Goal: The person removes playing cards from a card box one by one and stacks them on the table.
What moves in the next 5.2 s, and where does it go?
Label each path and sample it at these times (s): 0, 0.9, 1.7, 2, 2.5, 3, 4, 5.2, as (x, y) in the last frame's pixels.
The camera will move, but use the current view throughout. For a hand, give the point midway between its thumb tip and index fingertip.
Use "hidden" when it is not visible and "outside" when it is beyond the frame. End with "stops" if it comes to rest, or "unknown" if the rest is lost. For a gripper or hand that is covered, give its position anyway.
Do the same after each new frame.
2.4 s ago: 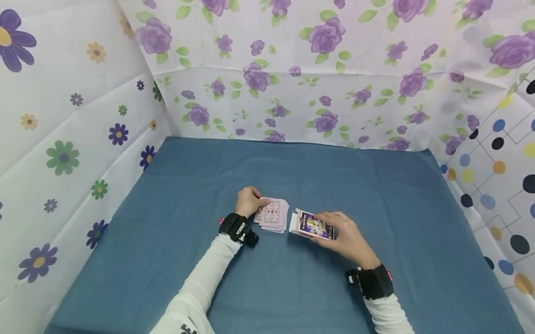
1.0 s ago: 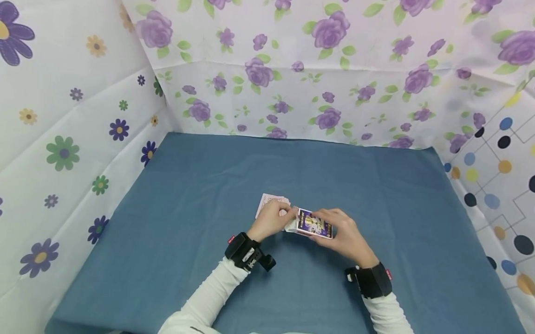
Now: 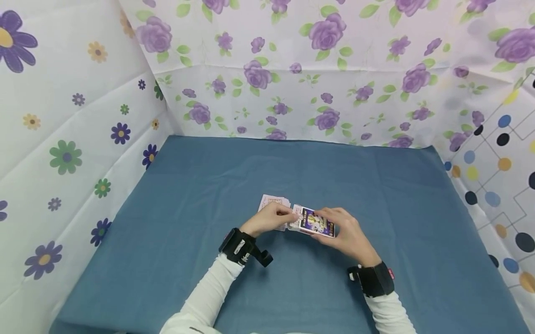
pink-backed playing card: (294, 217) (270, 206) (273, 210) (272, 210) (272, 210) (272, 210) hidden hidden
pink-backed playing card: hidden hidden hidden hidden hidden (293, 221) (276, 200) (273, 203)
left hand: (291, 219) (264, 189) (265, 195) (286, 203) (293, 227) (287, 226) (259, 196) (295, 217)

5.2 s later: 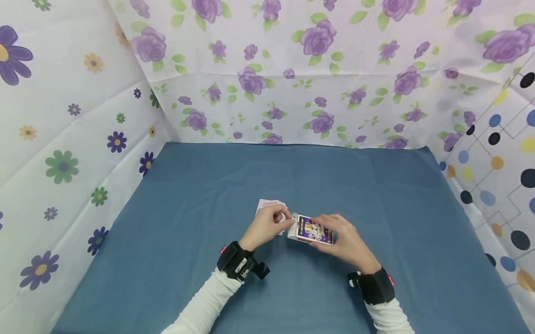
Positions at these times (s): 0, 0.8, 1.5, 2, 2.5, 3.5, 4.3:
pink-backed playing card: hidden hidden (284, 220) (268, 209) (255, 220) (266, 216) (264, 209)
left hand: (291, 220) (288, 233) (270, 223) (255, 202) (250, 204) (260, 200) (288, 229)

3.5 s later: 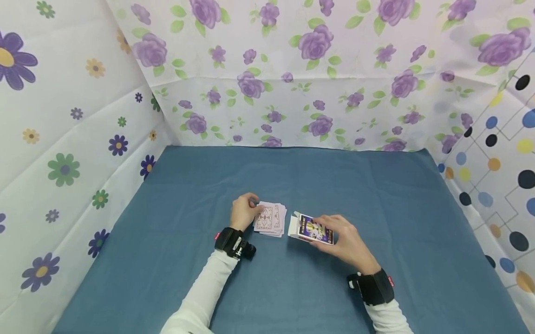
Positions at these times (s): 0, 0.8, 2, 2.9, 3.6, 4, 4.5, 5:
pink-backed playing card: hidden hidden (280, 218) (255, 209) (258, 217) stops
left hand: (260, 202) (287, 230) (270, 216) (247, 202) (250, 205) stops

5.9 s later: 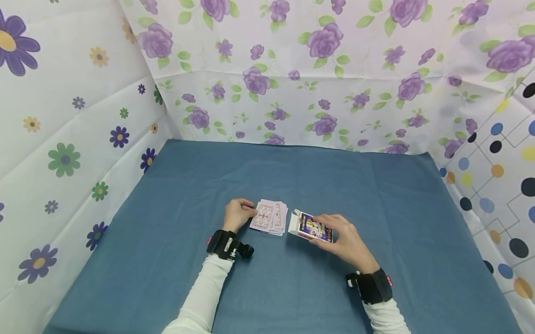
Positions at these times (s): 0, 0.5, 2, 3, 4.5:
pink-backed playing card: (262, 217) (265, 212) (266, 207) (266, 207) hidden
pink-backed playing card: hidden hidden hidden (284, 224) (263, 207)
left hand: (253, 207) (253, 205) (289, 225) (279, 225) (253, 204)

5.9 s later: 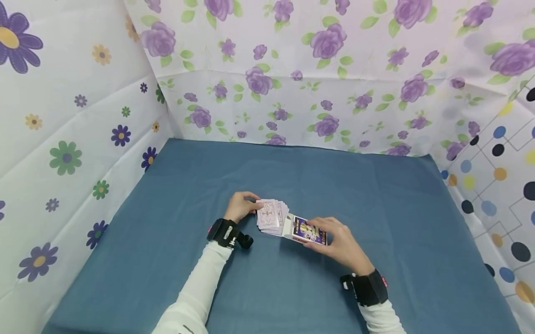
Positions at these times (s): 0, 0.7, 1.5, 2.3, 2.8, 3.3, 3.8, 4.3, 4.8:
pink-backed playing card: hidden hidden hidden (290, 223) (282, 219) (272, 207) (268, 216) stops
left hand: (259, 201) (260, 204) (289, 219) (287, 229) (273, 224) (260, 206) (260, 203) (261, 206) (268, 203)

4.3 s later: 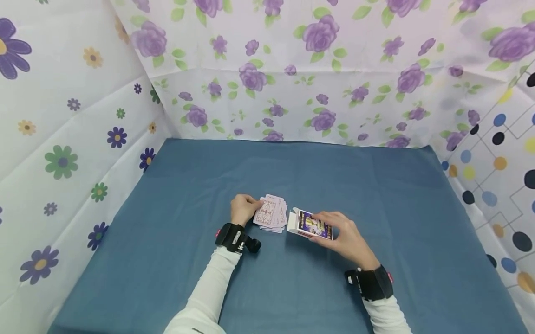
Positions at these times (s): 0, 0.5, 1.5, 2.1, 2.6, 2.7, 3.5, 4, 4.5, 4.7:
pink-backed playing card: hidden hidden hidden (273, 214) (264, 202) stops
left hand: (258, 203) (265, 200) (286, 228) (267, 214) (255, 196) (254, 197) (273, 200) (286, 228) (284, 226) (278, 224)

